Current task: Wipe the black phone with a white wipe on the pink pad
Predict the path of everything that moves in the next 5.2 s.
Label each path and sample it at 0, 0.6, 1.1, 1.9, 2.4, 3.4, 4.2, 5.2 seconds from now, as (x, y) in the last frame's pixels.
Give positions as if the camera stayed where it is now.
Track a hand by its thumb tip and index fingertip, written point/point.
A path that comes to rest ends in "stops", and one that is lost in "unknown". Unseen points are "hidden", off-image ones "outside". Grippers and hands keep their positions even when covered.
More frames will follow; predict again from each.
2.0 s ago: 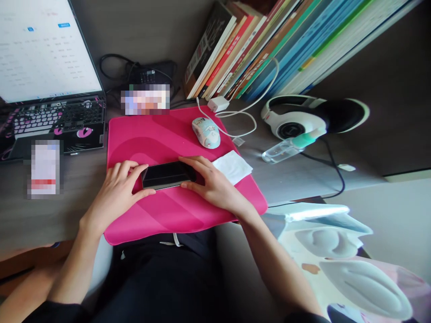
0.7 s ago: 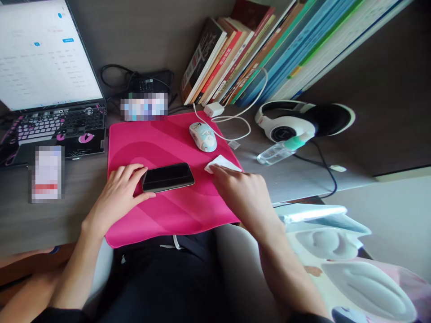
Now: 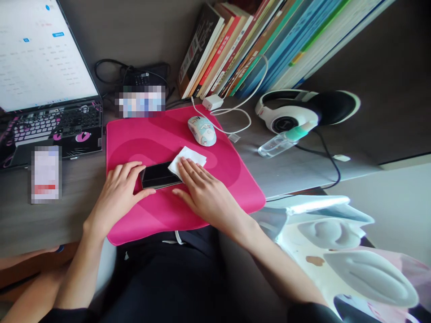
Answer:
white wipe: (187, 163) (182, 176) (172, 181) (168, 172) (162, 172) (148, 173) (189, 172) (188, 175)
left hand: (153, 189)/(148, 165) (153, 190)/(148, 167) (152, 189)/(147, 167) (152, 190)/(149, 168) (148, 190)/(144, 165) (137, 188)/(140, 166) (148, 189)/(144, 164) (149, 189)/(145, 165)
right hand: (175, 191)/(176, 165) (165, 208)/(168, 176) (156, 216)/(160, 183) (154, 205)/(158, 177) (149, 203)/(153, 176) (134, 211)/(136, 181) (172, 193)/(175, 174) (176, 198)/(175, 179)

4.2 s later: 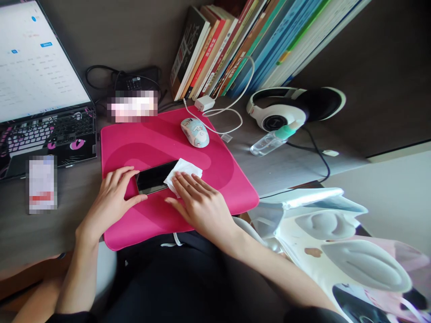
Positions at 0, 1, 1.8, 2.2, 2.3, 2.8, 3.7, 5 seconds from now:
white wipe: (182, 177) (182, 180) (175, 164) (184, 182) (178, 174) (174, 178) (167, 169) (144, 175)
right hand: (168, 197)/(170, 178) (172, 202)/(170, 183) (169, 184)/(165, 164) (175, 200)/(174, 182) (171, 194)/(170, 175) (163, 204)/(164, 180) (156, 197)/(157, 172) (135, 209)/(134, 182)

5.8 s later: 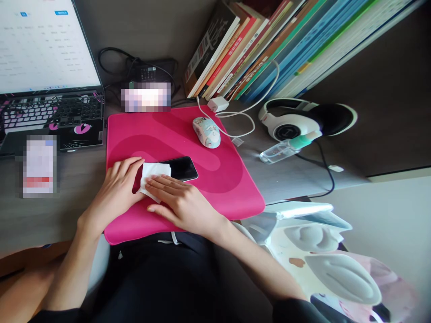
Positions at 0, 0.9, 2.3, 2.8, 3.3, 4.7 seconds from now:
white wipe: (155, 179) (185, 161) (191, 174) (189, 164) (183, 157) (165, 169)
left hand: (142, 187)/(147, 162) (152, 189)/(150, 164) stops
right hand: (146, 210)/(142, 189) (179, 184)/(176, 162) (181, 200)/(179, 176) (177, 195)/(177, 164) (173, 185)/(173, 156) (152, 202)/(156, 173)

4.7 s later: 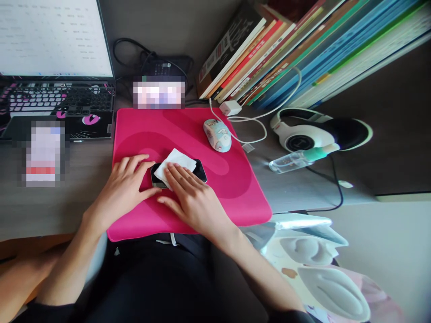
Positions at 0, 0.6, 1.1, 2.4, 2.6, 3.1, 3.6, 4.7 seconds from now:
white wipe: (174, 168) (160, 164) (188, 175) (248, 172) stops
left hand: (157, 187)/(156, 163) (147, 183)/(152, 161) (154, 186)/(154, 161) (151, 183)/(161, 167) (151, 183)/(161, 167) (150, 181)/(161, 169) (153, 184)/(160, 169) (153, 183)/(160, 169)
right hand: (158, 200)/(164, 171) (142, 198)/(147, 170) (194, 190)/(176, 182) (187, 179)/(181, 158) stops

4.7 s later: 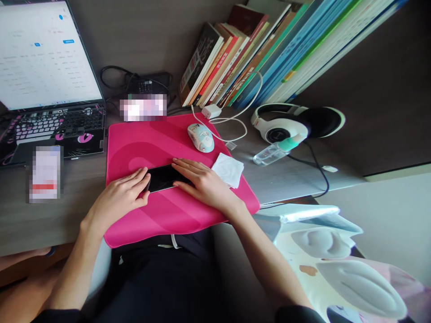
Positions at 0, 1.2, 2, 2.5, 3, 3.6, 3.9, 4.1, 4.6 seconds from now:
left hand: (145, 190)/(151, 176) (145, 189)/(153, 176) (153, 193)/(153, 174) (152, 194)/(150, 169) (152, 193)/(150, 167) stops
right hand: (175, 183)/(169, 165) (173, 185)/(170, 160) (175, 185)/(176, 154) (176, 185)/(176, 153) (176, 185)/(176, 153) (176, 185)/(175, 157) stops

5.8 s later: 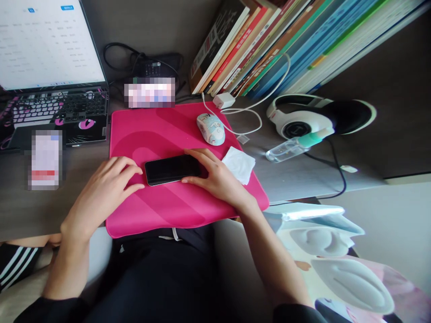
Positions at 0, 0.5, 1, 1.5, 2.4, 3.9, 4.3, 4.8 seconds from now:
left hand: (144, 183)/(143, 171) (142, 182)/(147, 174) (152, 188)/(146, 175) (152, 186)/(148, 173) (152, 184)/(154, 156) (152, 184)/(154, 156) (152, 184)/(154, 157) (157, 187)/(153, 162)

